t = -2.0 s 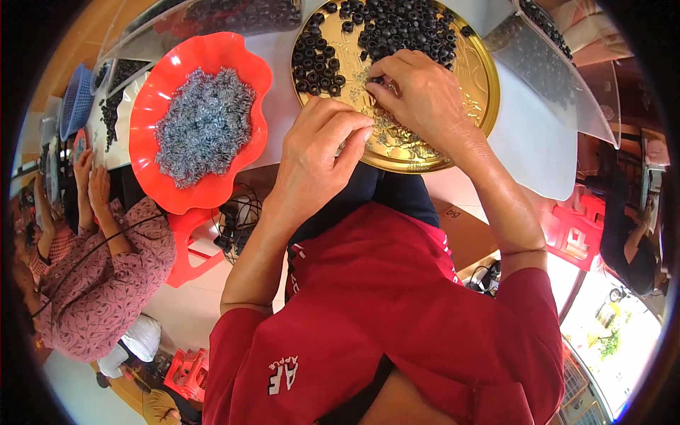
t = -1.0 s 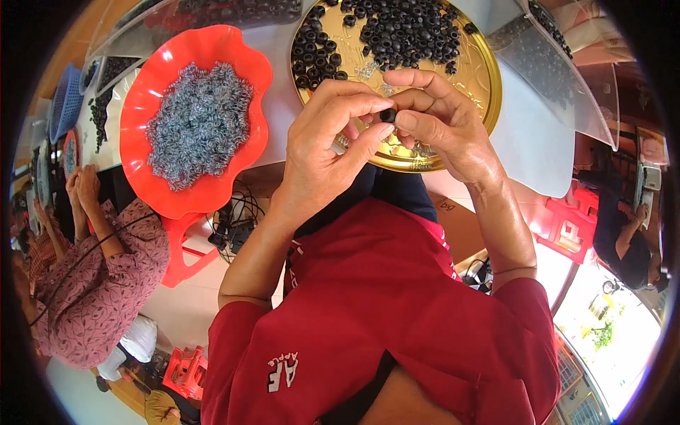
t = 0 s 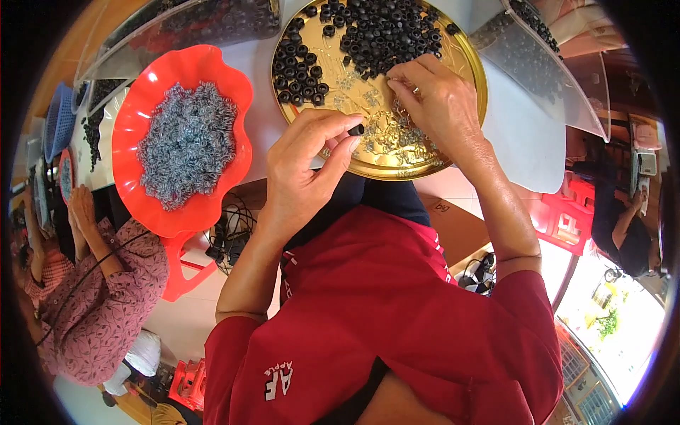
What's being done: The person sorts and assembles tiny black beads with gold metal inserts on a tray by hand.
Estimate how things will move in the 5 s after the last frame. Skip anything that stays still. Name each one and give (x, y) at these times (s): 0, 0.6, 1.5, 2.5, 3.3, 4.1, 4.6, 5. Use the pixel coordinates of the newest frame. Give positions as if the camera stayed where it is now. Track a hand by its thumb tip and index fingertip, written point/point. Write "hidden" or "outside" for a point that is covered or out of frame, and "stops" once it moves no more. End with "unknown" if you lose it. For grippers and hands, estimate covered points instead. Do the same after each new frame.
black hollow bead: (356, 130) (359, 117) (360, 147) (359, 138) (373, 136) (370, 130) (367, 123) (370, 121)
left hand: (351, 139)/(359, 118) (359, 128)/(356, 109) (355, 159)/(358, 136) (357, 150)/(360, 128) (370, 150)/(372, 123) (368, 143)/(367, 116) (366, 135)/(363, 115) (371, 134)/(368, 113)
right hand: (397, 82)/(399, 74) (386, 117)/(377, 95) (379, 80)/(374, 72) (393, 85)/(387, 74) (391, 111)/(381, 98) (398, 115)/(389, 104) (389, 124)/(386, 111) (385, 124)/(388, 114)

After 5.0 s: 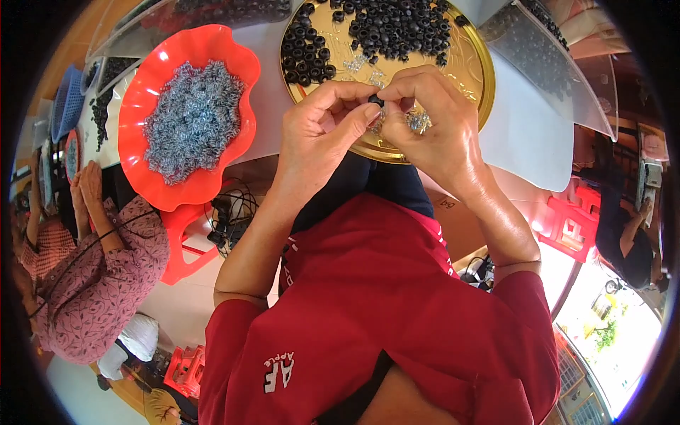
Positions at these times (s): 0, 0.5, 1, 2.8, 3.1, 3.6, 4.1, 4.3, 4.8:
black hollow bead: (375, 101) (379, 117) (403, 139) hidden hidden hidden hidden hidden hidden
black hollow bead: hidden hidden hidden hidden hidden hidden (356, 65) (362, 82) (357, 97)
left hand: (376, 114)/(373, 93) (380, 131)/(382, 104) (399, 147)/(408, 127) (338, 116)/(343, 96) (342, 118)/(349, 98) (341, 116)/(348, 96) (337, 87)/(338, 66) (357, 98)/(356, 74) (355, 111)/(359, 83)
right hand: (389, 104)/(393, 94) (405, 109)/(389, 96) (421, 135)/(384, 131) (389, 54)/(386, 47) (391, 50)/(384, 42) (352, 29)/(350, 23) (363, 74)/(354, 58) (369, 96)/(365, 74) (395, 105)/(392, 91)

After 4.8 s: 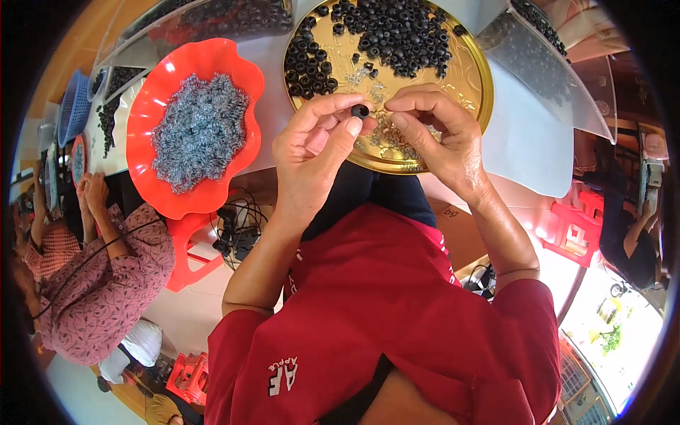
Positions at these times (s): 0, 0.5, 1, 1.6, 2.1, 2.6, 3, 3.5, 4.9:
black hollow bead: (359, 110) (351, 126) (351, 116) (372, 124) (373, 127) (375, 130) (363, 121) (361, 121) (370, 119)
small black plug insert: hidden hidden hidden hidden hidden (372, 73) (369, 67) (368, 64) (369, 86)
left hand: (358, 124)/(361, 97) (350, 142)/(354, 116) (352, 127)/(351, 104) (362, 128)/(368, 110) (375, 148)/(384, 130) (369, 142)/(375, 118) (360, 133)/(363, 109) (357, 132)/(360, 107) (369, 133)/(369, 105)
right hand: (397, 117)/(393, 104) (398, 93)/(396, 83) (397, 90)/(398, 82) (392, 132)/(389, 126) (397, 138)/(399, 134) (387, 108)/(385, 104) (382, 69)/(387, 65) (378, 69)/(380, 62) (377, 90)/(368, 78)

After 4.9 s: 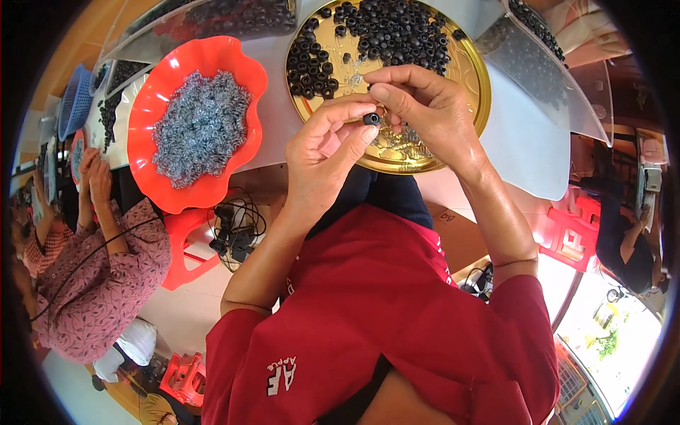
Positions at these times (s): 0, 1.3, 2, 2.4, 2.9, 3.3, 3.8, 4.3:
black hollow bead: (371, 119) (374, 125) (446, 75) hidden hidden hidden hidden hidden
black hollow bead: hidden hidden hidden hidden hidden (410, 88) (386, 121) (380, 136)
left hand: (370, 133)/(370, 105) (371, 134)/(371, 111) (380, 132)/(387, 100) (353, 128)/(362, 109) (356, 133)/(363, 114) (366, 123)/(375, 101) (386, 130)/(389, 109) (378, 147)/(382, 126)
right hand: (379, 91)/(370, 80) (386, 124)/(381, 118) (452, 89)/(449, 67) (578, 22)/(578, 5) (426, 79)/(420, 68) (418, 94)/(410, 78) (407, 120)/(384, 122) (392, 137)/(393, 137)

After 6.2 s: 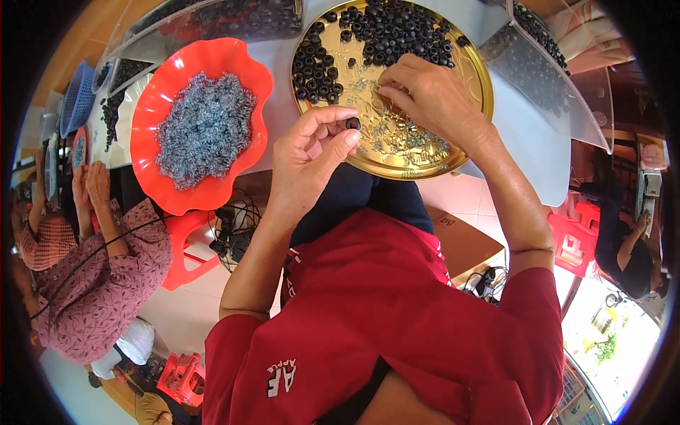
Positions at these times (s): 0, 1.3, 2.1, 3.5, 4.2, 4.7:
black hollow bead: hidden (362, 115) (377, 143) (362, 113) (357, 111) (362, 115)
small black plug insert: hidden hidden hidden (368, 87) (376, 108) (366, 114)
right hand: (388, 91)/(389, 83) (384, 112)/(374, 99) (388, 141)/(383, 131) (373, 92)/(371, 82) (390, 110)/(378, 95) (382, 120)/(379, 107)

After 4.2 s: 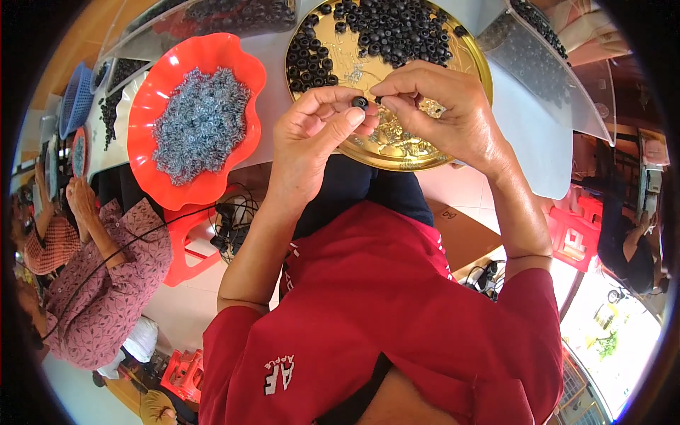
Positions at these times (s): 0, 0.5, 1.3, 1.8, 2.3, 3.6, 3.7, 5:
black hollow bead: (359, 103) (364, 108) (374, 114) (373, 111) (386, 125) hidden hidden hidden
left hand: (357, 112)/(361, 95) (363, 117)/(364, 98) (374, 125)/(375, 104) (376, 123)/(379, 103) (385, 131)/(394, 108) (359, 136)/(370, 119) (359, 136)/(370, 119) (360, 131)/(361, 108)
right hand: (393, 102)/(380, 86) (385, 112)/(382, 99) (392, 115)/(391, 105) (389, 110)/(389, 98) (406, 106)/(381, 130) (390, 58)/(387, 47) (388, 58)/(387, 47) (376, 74)/(372, 65)

